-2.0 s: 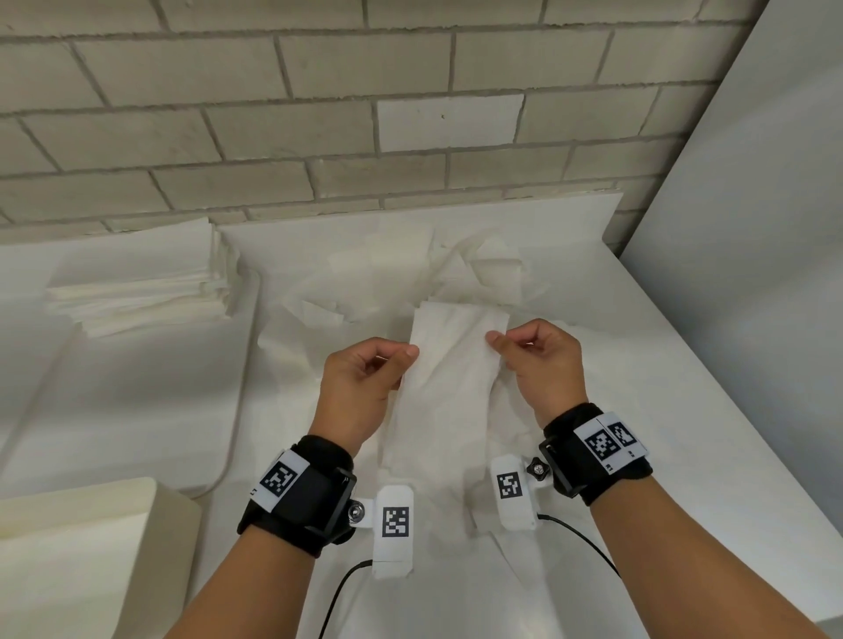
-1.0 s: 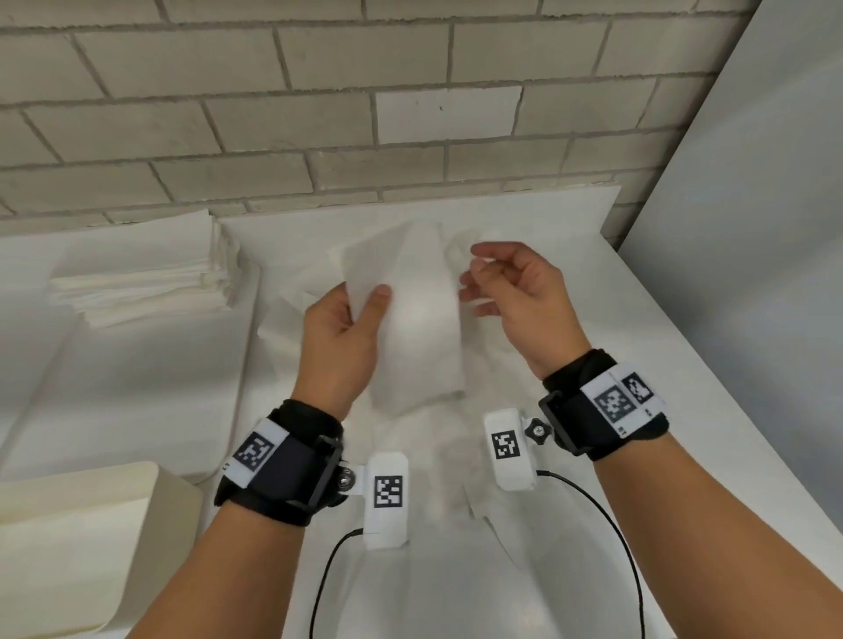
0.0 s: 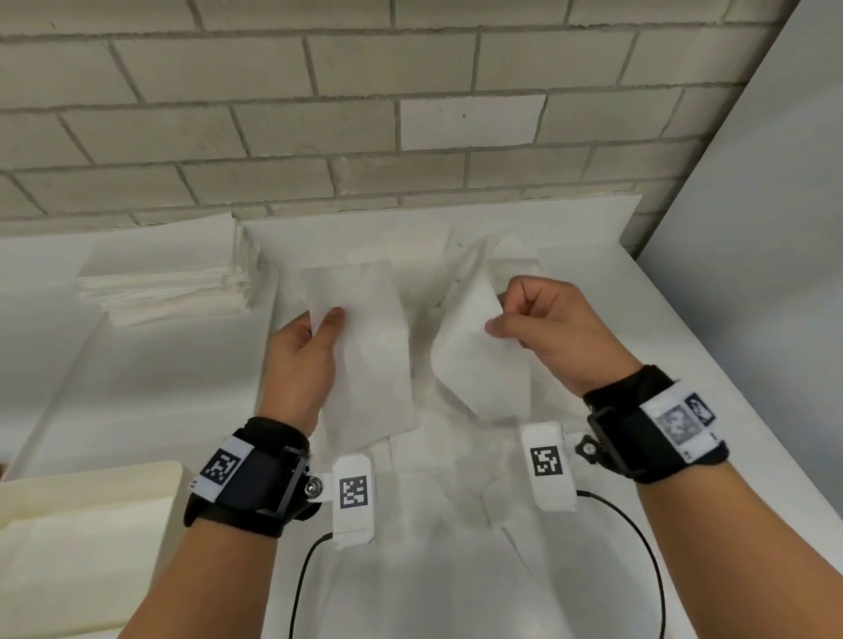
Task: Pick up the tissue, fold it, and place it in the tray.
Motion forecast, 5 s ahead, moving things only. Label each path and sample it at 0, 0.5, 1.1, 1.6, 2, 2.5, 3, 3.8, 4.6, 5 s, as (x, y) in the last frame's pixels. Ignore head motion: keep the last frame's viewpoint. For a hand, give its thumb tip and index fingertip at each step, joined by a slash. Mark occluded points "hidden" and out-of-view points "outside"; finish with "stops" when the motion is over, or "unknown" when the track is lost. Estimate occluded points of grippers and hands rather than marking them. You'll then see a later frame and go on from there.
white tissue: (364, 353) (430, 352) (450, 307) (450, 294) (447, 314) (440, 308) (443, 339) (382, 307) (50, 552) (63, 564)
left hand: (338, 308)/(354, 311) (394, 306)/(414, 307) (453, 319)/(432, 301) (386, 302)/(377, 280) (397, 313)/(391, 289) (386, 312)/(356, 247) (394, 331)/(413, 326) (310, 306)/(315, 295) outside outside
right hand: (485, 329)/(516, 328) (432, 332)/(447, 326) (441, 348)/(445, 325) (508, 307)/(513, 306) (496, 317)/(495, 299) (492, 314)/(507, 286) (482, 334)/(484, 327) (438, 297)/(444, 284) (45, 554)/(47, 528) (63, 500)/(87, 491)

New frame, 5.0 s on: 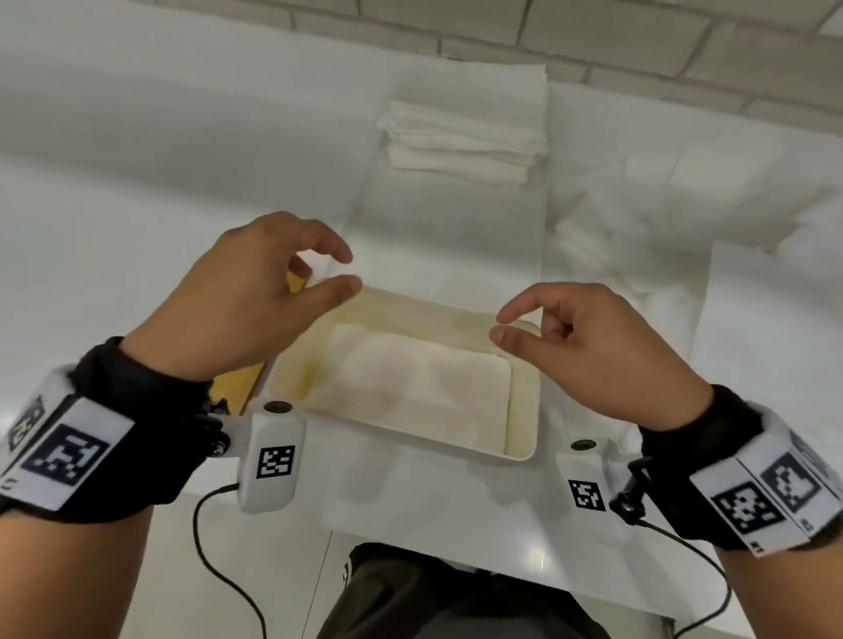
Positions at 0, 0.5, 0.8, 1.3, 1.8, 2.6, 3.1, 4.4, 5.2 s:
white tissue: hidden hidden (811, 336) (804, 326) (747, 293) (826, 292) (738, 282) (748, 293) outside
left hand: (367, 272)/(357, 260) (807, 273)/(792, 265) (758, 291)/(703, 265) (771, 246)/(748, 262) (736, 225)/(713, 224) (755, 259)/(788, 255) (710, 259)/(716, 243) (732, 263)/(753, 249) outside
right hand: (492, 328)/(499, 327) (726, 303)/(726, 304) outside outside (790, 294)/(809, 304) outside (818, 299)/(819, 286) outside (827, 322)/(833, 278)

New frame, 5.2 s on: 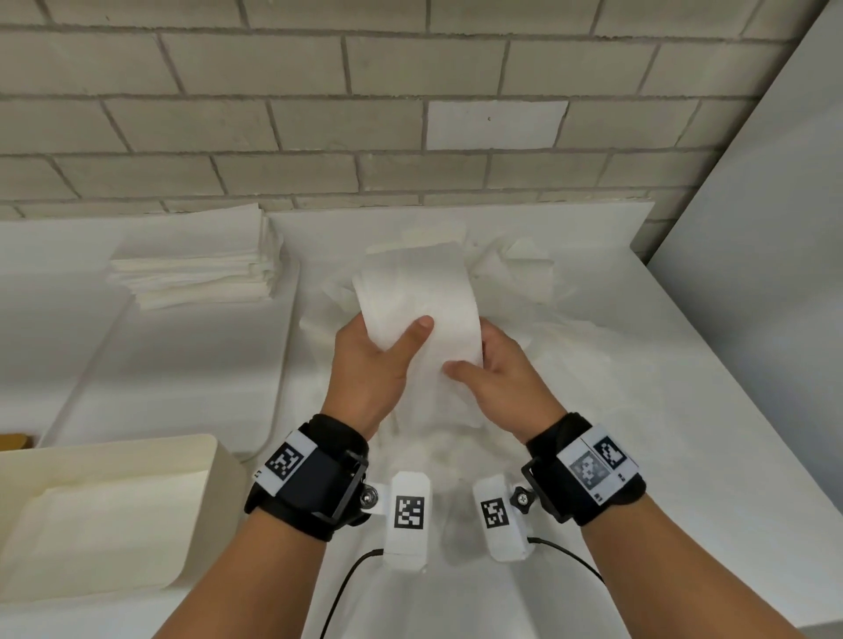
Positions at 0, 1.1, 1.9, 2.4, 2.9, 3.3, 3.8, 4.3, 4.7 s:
white tissue: (421, 316) (461, 322) (468, 302) (470, 305) (475, 298) (439, 318) (222, 376) (84, 511) (118, 508)
left hand: (425, 316)/(419, 299) (426, 331)/(405, 298) (410, 315)/(389, 270) (411, 307)/(430, 270) (416, 304)/(427, 273) (387, 315)/(395, 299) (118, 391)/(108, 375) outside outside/(5, 414)
right hand: (447, 358)/(443, 323) (526, 317)/(526, 307) (523, 312)/(544, 294) (521, 309)/(519, 289) (539, 310)/(542, 279) (498, 301)/(506, 297) (262, 357)/(279, 344) (105, 505)/(118, 478) (123, 447)/(144, 438)

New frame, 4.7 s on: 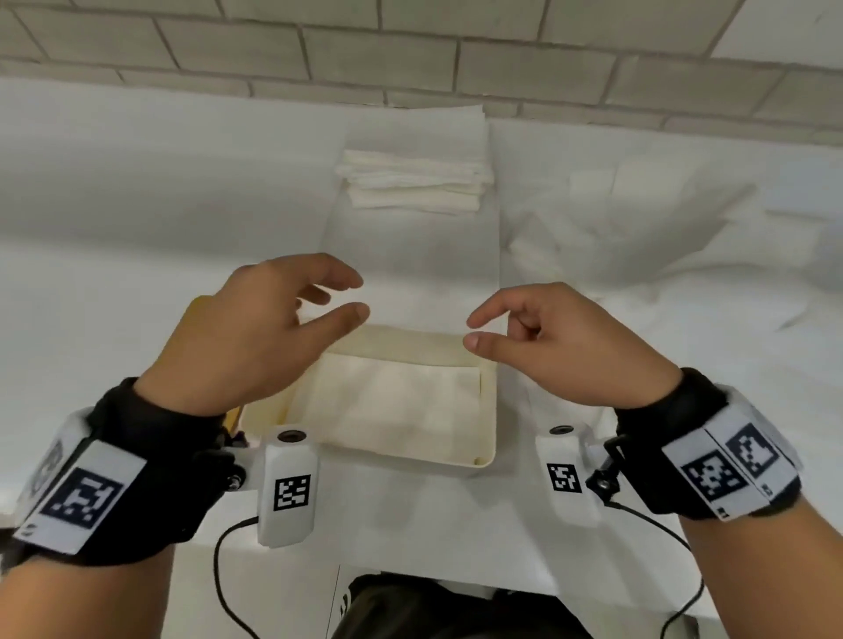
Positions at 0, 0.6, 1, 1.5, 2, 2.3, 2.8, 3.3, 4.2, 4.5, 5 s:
white tissue: hidden hidden (644, 232) (647, 233) (654, 213) (664, 295) (652, 326) (646, 339) (683, 337) (685, 345) (686, 352)
thin white tissue sheet: hidden hidden (736, 316) (730, 315) (738, 318) (787, 334) outside outside outside (812, 375) hidden
left hand: (377, 300)/(365, 282) (717, 296)/(708, 284) (652, 250)/(613, 223) (642, 247)/(622, 249) (628, 192)/(615, 228) (628, 262)/(642, 243) (642, 290)/(646, 289) (636, 292)/(644, 293) (675, 295)/(684, 296) (677, 301)/(686, 302) (681, 310)/(691, 312)
right hand: (466, 334)/(469, 329) (753, 340)/(749, 342) (786, 342)/(781, 340) (759, 313)/(774, 331) (766, 306)/(796, 325) (818, 304)/outside outside outside outside (828, 347)/(830, 347) (836, 298)/(829, 308)

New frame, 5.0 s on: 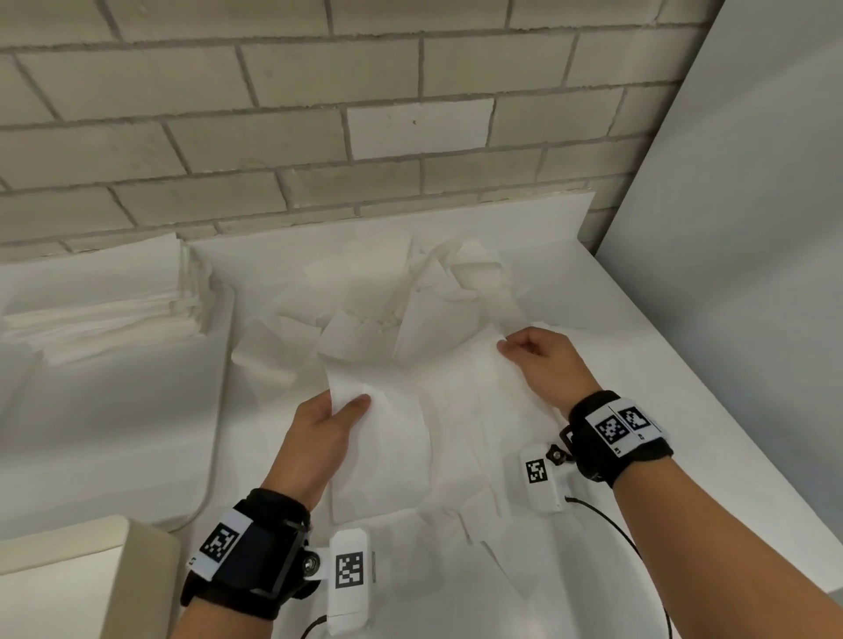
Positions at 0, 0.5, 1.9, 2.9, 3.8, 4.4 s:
white tissue: (379, 437) (379, 442) (368, 400) (410, 443) (423, 440) (421, 436)
left hand: (364, 398)/(378, 395) (365, 402)/(381, 401) (348, 377)/(364, 367) (402, 417)/(397, 422) (403, 406)/(416, 400) (407, 422)/(416, 414)
right hand: (500, 342)/(502, 350) (481, 346)/(510, 353) (427, 357)/(443, 347) (529, 431)/(555, 414) (503, 421)/(497, 401) (420, 405)/(428, 395)

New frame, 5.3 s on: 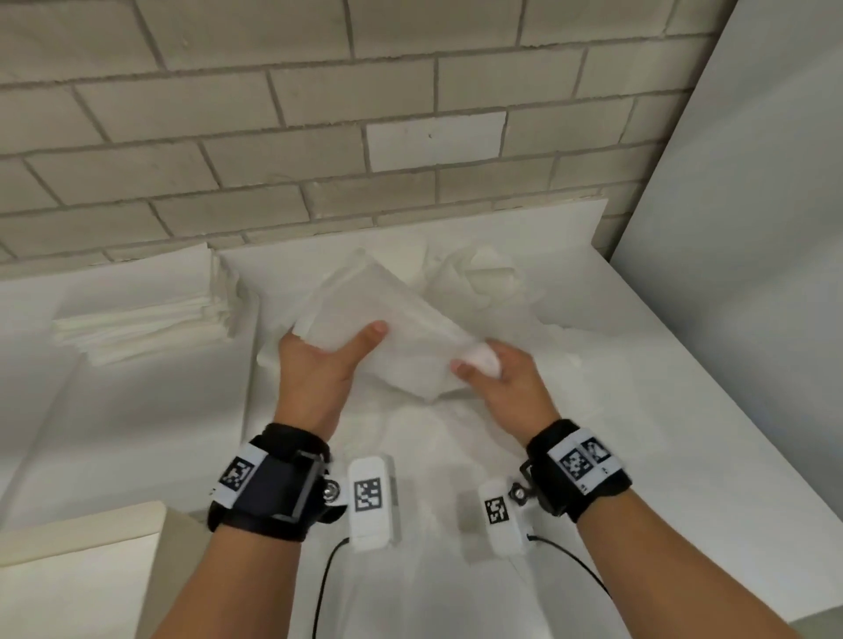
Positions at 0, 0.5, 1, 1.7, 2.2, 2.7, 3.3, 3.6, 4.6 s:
white tissue: (393, 329) (440, 361) (439, 351) (430, 367) (422, 345) (270, 429) (55, 594) (69, 614) (69, 614)
left hand: (378, 326)/(357, 303) (395, 379)/(381, 349) (393, 362)/(384, 340) (373, 373)/(377, 338) (363, 359)/(375, 340) (159, 447)/(159, 426) outside outside (409, 357)/(378, 351)
right hand: (454, 362)/(453, 352) (488, 367)/(490, 348) (486, 349)/(484, 331) (485, 366)/(489, 360) (486, 342)/(485, 323) (326, 418)/(330, 407) (53, 605)/(71, 572) (57, 555)/(81, 563) (494, 369)/(490, 375)

